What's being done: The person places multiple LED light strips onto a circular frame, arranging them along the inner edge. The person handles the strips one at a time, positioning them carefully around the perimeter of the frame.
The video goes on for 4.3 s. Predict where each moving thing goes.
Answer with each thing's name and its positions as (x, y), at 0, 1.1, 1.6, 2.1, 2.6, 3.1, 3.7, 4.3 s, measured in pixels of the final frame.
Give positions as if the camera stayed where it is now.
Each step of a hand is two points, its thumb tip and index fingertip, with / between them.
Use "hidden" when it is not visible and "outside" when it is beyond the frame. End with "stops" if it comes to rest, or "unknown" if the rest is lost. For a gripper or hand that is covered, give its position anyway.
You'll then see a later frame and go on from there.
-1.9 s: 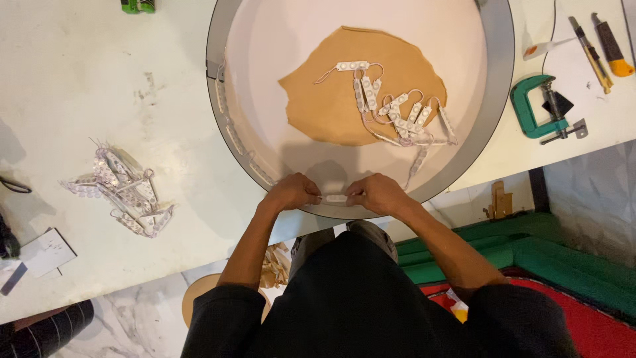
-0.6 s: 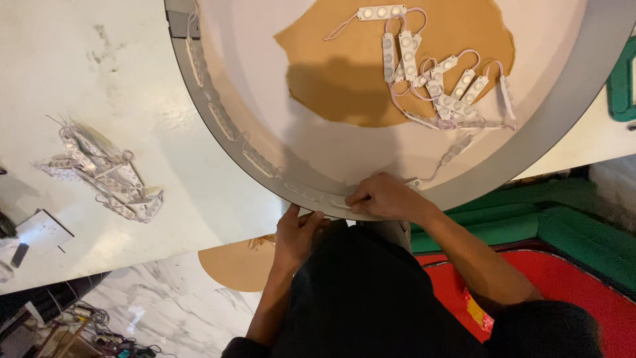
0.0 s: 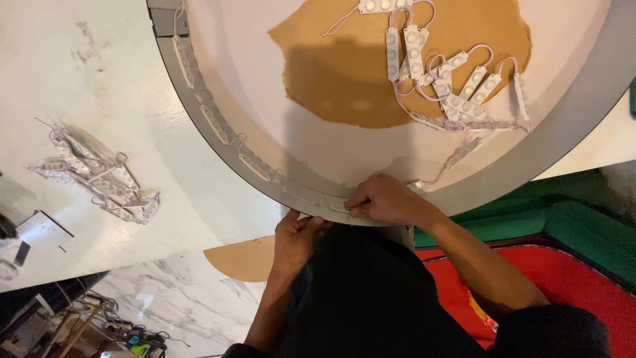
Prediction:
string of white LED modules: (443, 95) (444, 97) (444, 96) (444, 97) (445, 97) (447, 95) (447, 104) (449, 108)
left hand: (323, 216)/(315, 202) (324, 217)/(317, 203) (325, 217)/(318, 203) (326, 217)/(318, 206) (326, 217)/(319, 206) (326, 216)/(318, 204) (364, 231)/(357, 223) (370, 213)/(382, 190)
right hand: (348, 211)/(342, 207) (346, 209)/(340, 206) (346, 211)/(340, 206) (347, 214)/(340, 210) (347, 214)/(352, 209) (357, 231)/(357, 203) (410, 203)/(402, 190) (421, 201)/(418, 194)

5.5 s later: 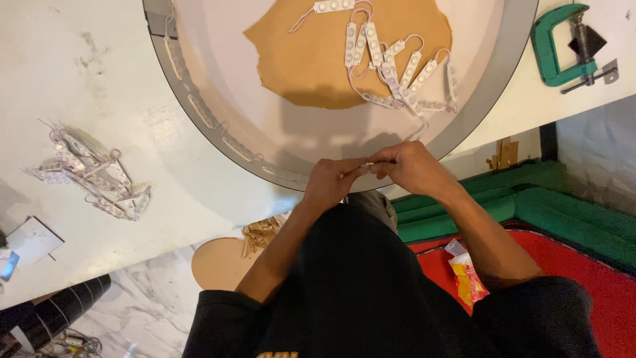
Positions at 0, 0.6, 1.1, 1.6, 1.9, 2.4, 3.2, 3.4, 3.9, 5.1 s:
left hand: (362, 170)/(367, 158) (362, 170)/(364, 163) (304, 220)/(301, 220) (342, 185)/(348, 167) (347, 185)/(349, 183) (345, 177)/(345, 173) (335, 193)/(337, 178) (334, 193)/(336, 179) (331, 191)/(333, 180) (330, 188)/(333, 177)

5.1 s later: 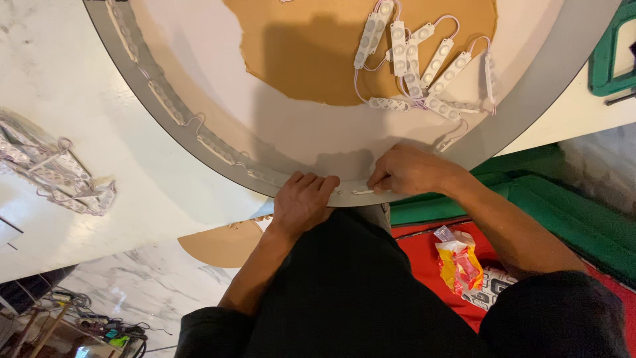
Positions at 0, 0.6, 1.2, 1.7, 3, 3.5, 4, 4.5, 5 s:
round gray-rimmed frame: (354, 72) (354, 72) (354, 72) (354, 72) (354, 72) (354, 72) (354, 72) (354, 72) (340, 66)
string of white LED modules: (413, 84) (411, 85) (410, 86) (406, 87) (401, 83) (406, 86) (403, 97) (406, 119) (406, 119)
left hand: (327, 196)/(331, 187) (327, 197)/(332, 186) (325, 195)/(331, 186) (329, 197)/(330, 187) (332, 200)/(330, 187) (329, 195)/(332, 185) (329, 193)/(331, 188) (331, 199)/(335, 184) (361, 195)/(365, 190)
right hand: (371, 188)/(365, 186) (371, 187)/(366, 188) (369, 186)/(364, 185) (368, 187)/(361, 189) (384, 204)/(370, 194) (377, 187)/(378, 188) (370, 185)/(378, 192) (374, 184)/(379, 191) (449, 183)/(434, 147)

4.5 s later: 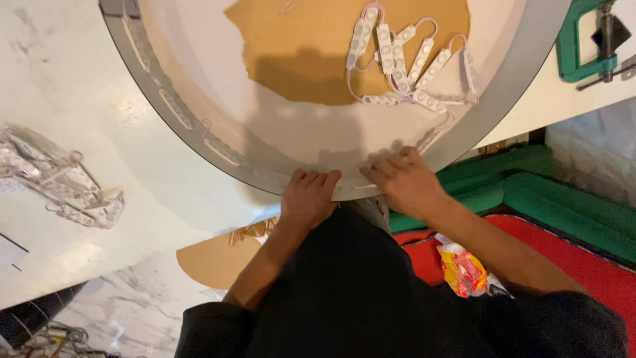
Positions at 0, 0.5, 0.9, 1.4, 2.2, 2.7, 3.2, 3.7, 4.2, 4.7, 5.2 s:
round gray-rimmed frame: (336, 72) (336, 64) (329, 60) (341, 68) (338, 62) stops
string of white LED modules: (401, 83) (401, 83) (401, 83) (401, 83) (363, 114) (359, 114) (359, 127) (362, 128) (364, 129) (365, 126) (363, 122)
left hand: (334, 193)/(337, 177) (362, 187)/(366, 182) (326, 189)/(331, 186) (278, 181)/(287, 180) (324, 205)/(314, 175) (315, 176)/(317, 169) (340, 176)/(343, 165) (341, 181)/(344, 169) (341, 178)/(346, 170) (311, 176)/(318, 169) (277, 245)/(286, 222)
right hand: (374, 172)/(379, 178) (444, 169)/(428, 134) (402, 174)/(399, 157) (363, 191)/(353, 171) (349, 165)/(350, 159) (356, 162)/(355, 158) (344, 178)/(339, 172) (348, 182)/(340, 175) (348, 178)/(340, 171) (356, 173)/(347, 162) (354, 163)/(346, 153)

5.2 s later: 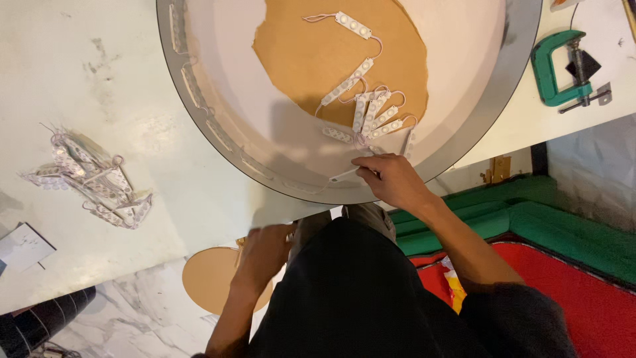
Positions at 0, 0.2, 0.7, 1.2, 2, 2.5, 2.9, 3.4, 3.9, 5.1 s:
string of white LED modules: (366, 117) (368, 117) (367, 116) (366, 114) (364, 118) (374, 124) stops
left hand: (288, 248)/(297, 228) (302, 199)/(300, 200) (327, 147)/(328, 136) (333, 113)/(330, 117) (322, 190)/(322, 177) (322, 183)/(324, 180) (310, 185)/(313, 177) (311, 201)/(318, 177) (310, 201)/(315, 182) (307, 202)/(313, 183)
right hand: (360, 169)/(353, 161) (360, 167)/(352, 160) (365, 174)/(357, 169) (366, 177)/(357, 171) (356, 178)/(355, 173) (355, 187)/(358, 190) (350, 191)/(346, 187) stops

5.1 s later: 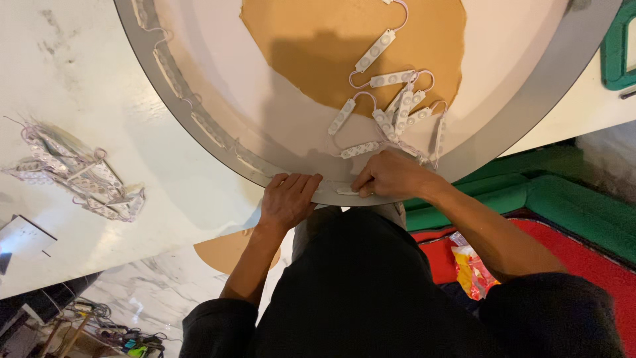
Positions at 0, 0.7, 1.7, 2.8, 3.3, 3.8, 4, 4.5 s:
round gray-rimmed frame: (366, 74) (366, 74) (366, 74) (366, 74) (348, 75) (334, 63) (339, 63) (339, 63)
string of white LED modules: (393, 113) (394, 113) (394, 114) (391, 119) (392, 121) (362, 138) (354, 137) (374, 107)
left hand: (312, 197)/(318, 179) (310, 194)/(318, 178) (313, 192)/(319, 179) (356, 201)/(360, 189) (344, 201)/(352, 198) (335, 217)/(326, 181) (339, 205)/(332, 201) (336, 214)/(331, 203)
right hand: (358, 193)/(352, 189) (359, 193)/(351, 191) (359, 194)/(362, 192) (418, 180)/(400, 171) (419, 189)/(414, 175) (347, 213)/(355, 200) (344, 177)/(344, 172) (385, 102)/(391, 73)

